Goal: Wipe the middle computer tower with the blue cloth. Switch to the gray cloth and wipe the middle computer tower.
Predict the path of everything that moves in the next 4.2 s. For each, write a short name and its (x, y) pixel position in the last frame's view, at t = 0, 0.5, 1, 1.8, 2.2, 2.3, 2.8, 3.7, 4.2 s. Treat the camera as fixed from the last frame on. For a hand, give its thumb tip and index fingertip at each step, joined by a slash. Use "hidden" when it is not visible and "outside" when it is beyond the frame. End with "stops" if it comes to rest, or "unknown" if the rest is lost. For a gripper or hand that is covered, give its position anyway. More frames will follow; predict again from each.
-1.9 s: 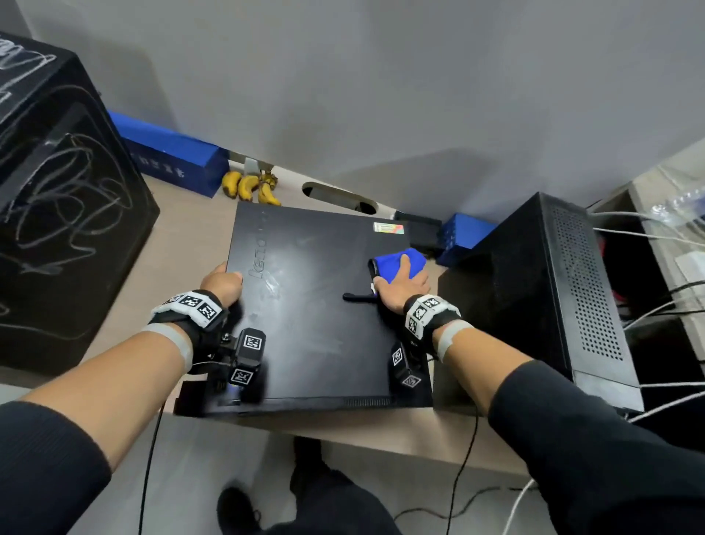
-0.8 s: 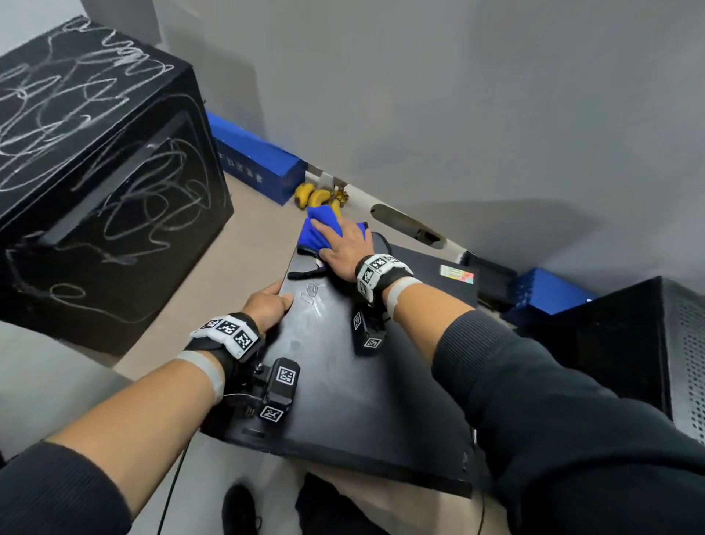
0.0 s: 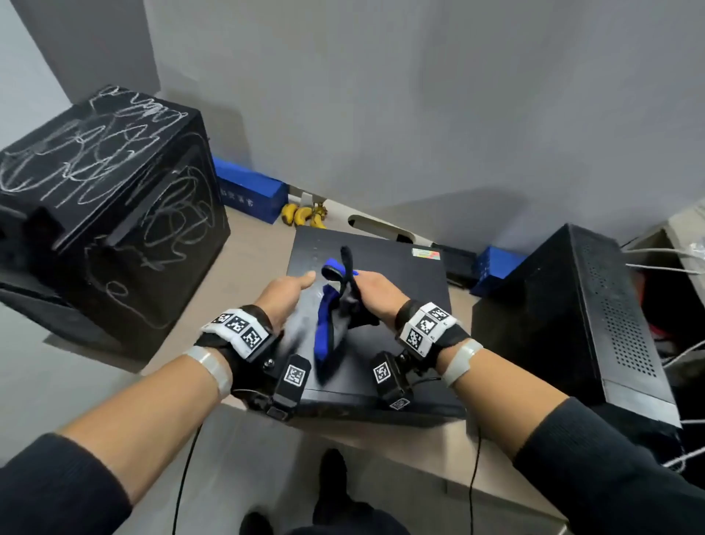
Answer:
blue and gray cloth: (332, 309) (218, 324) (171, 349) (222, 324) (262, 320) (268, 324) (313, 317) (300, 353) (305, 337)
left hand: (314, 269)/(305, 277) (186, 315)/(193, 312) (145, 286)/(165, 299) (158, 319)/(179, 315) (175, 311)/(183, 288) (194, 301)/(204, 294) (252, 292)/(248, 300) (258, 319)/(271, 335) (258, 306)/(283, 324)
right hand: (350, 283)/(348, 297) (226, 285)/(225, 304) (180, 325)/(173, 326) (290, 283)/(277, 281) (330, 276)/(339, 269) (335, 275)/(332, 265) (384, 284)/(396, 293) (306, 357)/(298, 347) (296, 373)/(275, 338)

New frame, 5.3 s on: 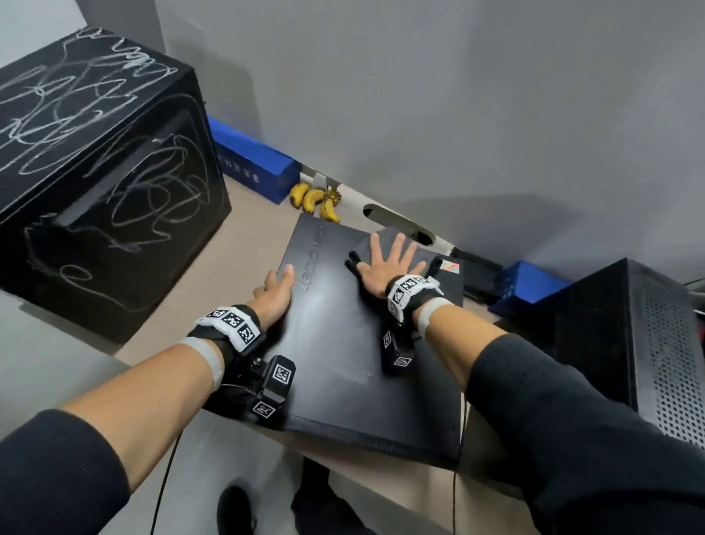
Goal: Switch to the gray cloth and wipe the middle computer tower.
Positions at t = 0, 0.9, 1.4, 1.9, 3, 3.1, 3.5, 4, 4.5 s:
blue and gray cloth: (391, 265) (402, 413) (328, 399) (419, 424) (449, 271) (446, 296) (442, 392) (443, 428) (464, 428)
black Lenovo computer tower: (352, 336) (352, 336) (352, 336) (352, 336) (352, 336) (352, 336) (352, 336) (352, 336) (371, 328)
left hand: (288, 265)/(272, 270) (270, 332)/(263, 339) (256, 316)/(252, 324) (279, 335)/(240, 326) (318, 284)/(264, 292) (318, 285)/(264, 286) (265, 314)/(239, 321) (233, 355)/(229, 373) (254, 343)/(256, 373)
right hand: (360, 263)/(376, 236) (364, 427)/(373, 381) (307, 440)/(300, 389) (385, 430)/(398, 386) (438, 271)/(474, 270) (438, 296)/(474, 293) (435, 394)/(468, 388) (443, 421)/(466, 426) (465, 417)/(470, 423)

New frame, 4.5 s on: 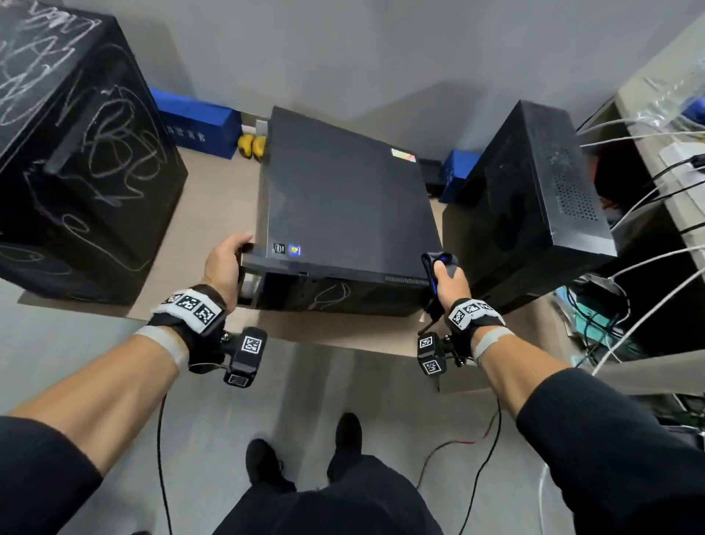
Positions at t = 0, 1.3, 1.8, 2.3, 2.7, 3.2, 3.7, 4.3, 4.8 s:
blue and gray cloth: (437, 275) (427, 305) (345, 294) (361, 289) (394, 293) (338, 312) (319, 315) (349, 326) (374, 324)
black Lenovo computer tower: (344, 215) (382, 190) (385, 189) (387, 190) stops
left hand: (253, 235)/(262, 251) (433, 194)/(412, 186) (409, 188)/(411, 192) (405, 181)/(408, 186) stops
right hand: (435, 262)/(442, 273) (430, 284)/(427, 283) (353, 271)/(362, 275) (368, 270)/(378, 277) (398, 265)/(406, 274) (338, 298)/(347, 298) (330, 298)/(338, 300) (357, 307)/(363, 311) (383, 309)/(390, 313)

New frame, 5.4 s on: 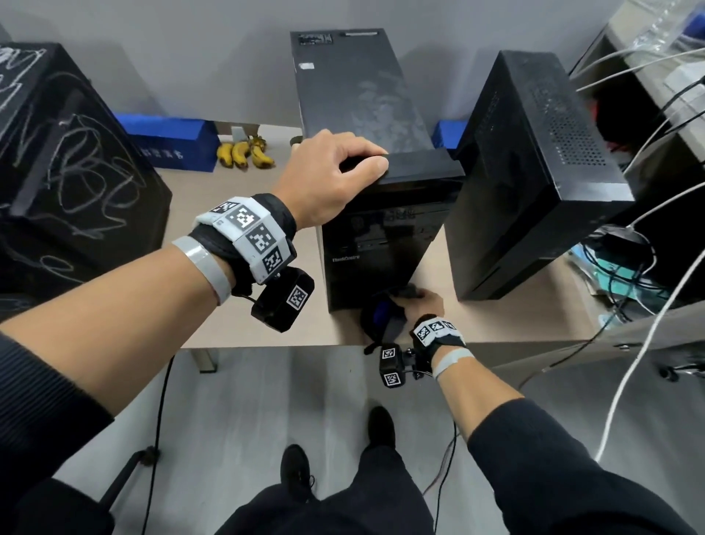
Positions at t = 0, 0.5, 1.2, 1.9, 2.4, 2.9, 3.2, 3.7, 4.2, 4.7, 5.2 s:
blue and gray cloth: (384, 315) (378, 309) (388, 299) (323, 327) (370, 312) (350, 313) (324, 306) (379, 251) (380, 242) (334, 263) (265, 239)
black Lenovo computer tower: (372, 169) (373, 167) (373, 167) (373, 169) (367, 174) (358, 172) (357, 166) (342, 173) (349, 177) (355, 164) (333, 177)
left hand: (382, 152)/(388, 159) (381, 150)/(389, 155) (382, 151)/(389, 157) (378, 154)/(384, 161) (378, 155)/(386, 167) (372, 154)/(383, 171) (378, 152)/(387, 165) (330, 157)/(359, 154) (335, 156)/(358, 153) (335, 158)/(356, 148) (236, 201)/(286, 216)
right hand: (390, 295)/(398, 296) (386, 293)/(392, 295) (398, 283)/(404, 280) (347, 305)/(347, 319) (388, 290)/(385, 288) (367, 286)/(366, 294) (339, 288)/(341, 284) (396, 226)/(397, 216) (391, 219)/(397, 217) (333, 243)/(338, 237) (273, 205)/(266, 187)

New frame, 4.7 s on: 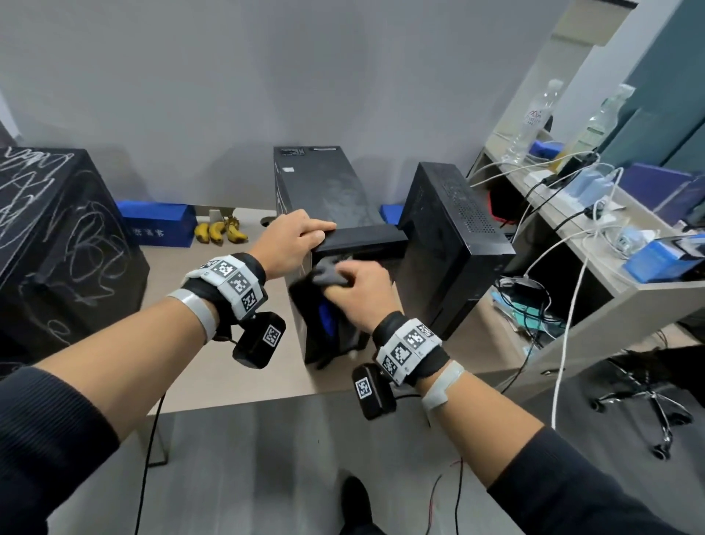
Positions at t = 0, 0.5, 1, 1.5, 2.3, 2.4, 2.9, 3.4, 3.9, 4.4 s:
blue and gray cloth: (323, 303) (276, 285) (252, 310) (256, 344) (176, 338) (185, 333) (223, 332) (233, 326) (320, 277) (342, 252)
black Lenovo computer tower: (334, 234) (325, 241) (318, 244) (310, 239) (272, 268) (281, 271) (302, 289) (308, 287) (295, 285) (295, 285)
left hand: (320, 230)/(333, 224) (263, 257)/(290, 269) (246, 296)/(251, 294) (241, 332)/(262, 333) (158, 322)/(177, 318) (168, 318)/(181, 314) (215, 313)/(210, 314) (210, 304)/(216, 311) (301, 274)/(316, 269) (220, 303)/(219, 307)
right hand: (322, 288)/(324, 285) (283, 261)/(276, 250) (325, 233)/(342, 241) (318, 220)/(349, 239) (370, 261)/(362, 275) (383, 280)/(375, 289) (391, 318)/(389, 327) (390, 306)/(386, 311) (316, 272)/(320, 277) (349, 268)/(353, 261)

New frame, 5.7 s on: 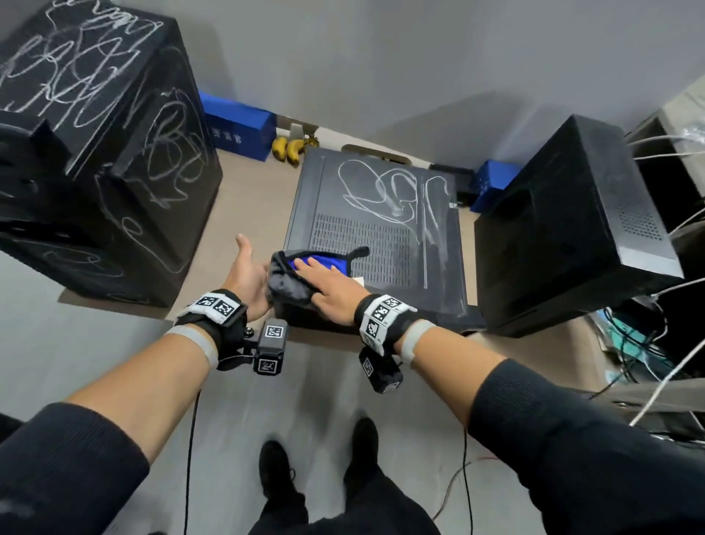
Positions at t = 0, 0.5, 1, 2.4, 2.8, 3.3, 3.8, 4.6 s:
blue and gray cloth: (306, 276) (348, 281) (387, 304) (439, 277) (431, 246) (423, 187) (418, 196) (421, 169)
left hand: (248, 233)/(300, 262) (243, 226)/(263, 261) (313, 234)/(289, 247) (330, 233)/(282, 236) (329, 203)/(281, 210) (319, 179)/(285, 203) (321, 175)/(290, 199) (321, 171)/(290, 191)
right hand: (320, 297)/(299, 264) (337, 320)/(339, 271) (379, 337)/(377, 296) (421, 295)/(440, 267) (412, 265)/(431, 237) (406, 190)/(423, 178) (399, 212)/(423, 193) (404, 176)/(422, 161)

